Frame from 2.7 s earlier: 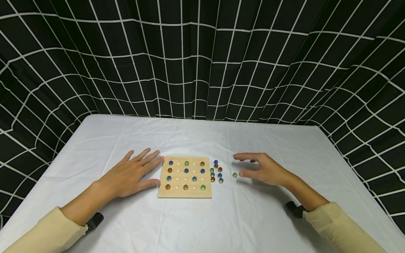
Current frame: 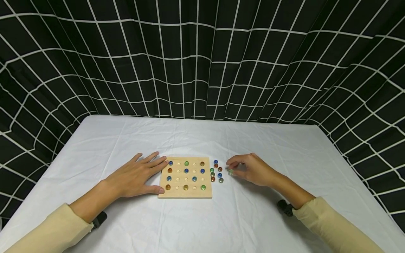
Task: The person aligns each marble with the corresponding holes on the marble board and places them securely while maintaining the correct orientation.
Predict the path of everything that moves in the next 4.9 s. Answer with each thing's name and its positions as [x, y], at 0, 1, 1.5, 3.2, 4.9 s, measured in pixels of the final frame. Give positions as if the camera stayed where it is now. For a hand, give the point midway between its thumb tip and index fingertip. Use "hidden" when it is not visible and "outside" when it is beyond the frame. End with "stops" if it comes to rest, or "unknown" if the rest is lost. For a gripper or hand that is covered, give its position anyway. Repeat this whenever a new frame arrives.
light green marble: [230, 172] [207, 173] [203, 178] stops
smoky gray marble: [221, 180] hidden hidden [221, 180] [196, 185]
right hand: [233, 170] [210, 174] [205, 178] [224, 179] [198, 184]

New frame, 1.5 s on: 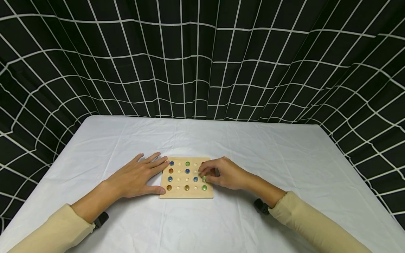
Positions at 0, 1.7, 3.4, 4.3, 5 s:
smoky gray marble: hidden [222, 180] [197, 185] stops
right hand: [206, 178] [225, 180] [199, 185] [203, 179] [222, 161]

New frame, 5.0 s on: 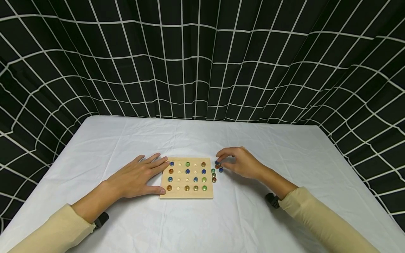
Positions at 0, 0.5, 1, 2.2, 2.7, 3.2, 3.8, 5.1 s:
amber marble: [221, 166] [221, 166] [221, 166] [199, 170] [188, 177] stops
right hand: [222, 162] [224, 164] [224, 165] [200, 168] [191, 177] [190, 177] [209, 165] [223, 168]

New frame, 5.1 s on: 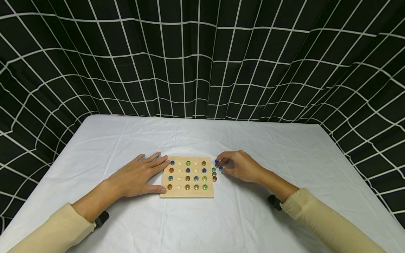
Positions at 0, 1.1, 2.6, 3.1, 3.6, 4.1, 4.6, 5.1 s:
blue marble: [221, 168] [207, 163] [196, 170] stops
blue marble: [216, 162] [216, 162] [216, 162] [216, 162] [217, 161] [214, 158] [204, 157] [197, 160]
right hand: [223, 167] [210, 161] [209, 156] [218, 157] [219, 160] [217, 156] [207, 155] [200, 160]

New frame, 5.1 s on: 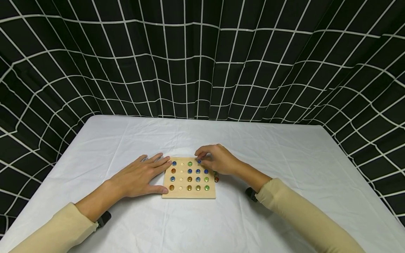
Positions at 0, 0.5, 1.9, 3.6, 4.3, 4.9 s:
reddish-brown marble: hidden hidden [220, 166] [207, 163] [187, 177] [180, 185]
right hand: [202, 160] [200, 161] [223, 165] [210, 163] [189, 177] [182, 185]

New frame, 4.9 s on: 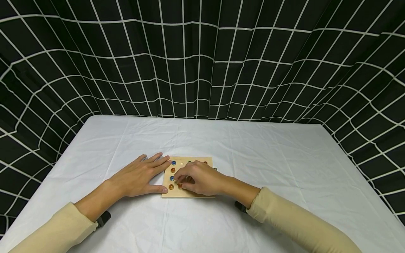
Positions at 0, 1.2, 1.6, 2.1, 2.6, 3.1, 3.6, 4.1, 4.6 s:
green marble: [215, 170] [215, 170] [215, 170] [215, 169] [212, 164] [197, 167] [185, 174] [179, 178] [180, 178]
right hand: [181, 184] [217, 163] [218, 168] [218, 168] [215, 161] [199, 166] [187, 172] [181, 176] [193, 167]

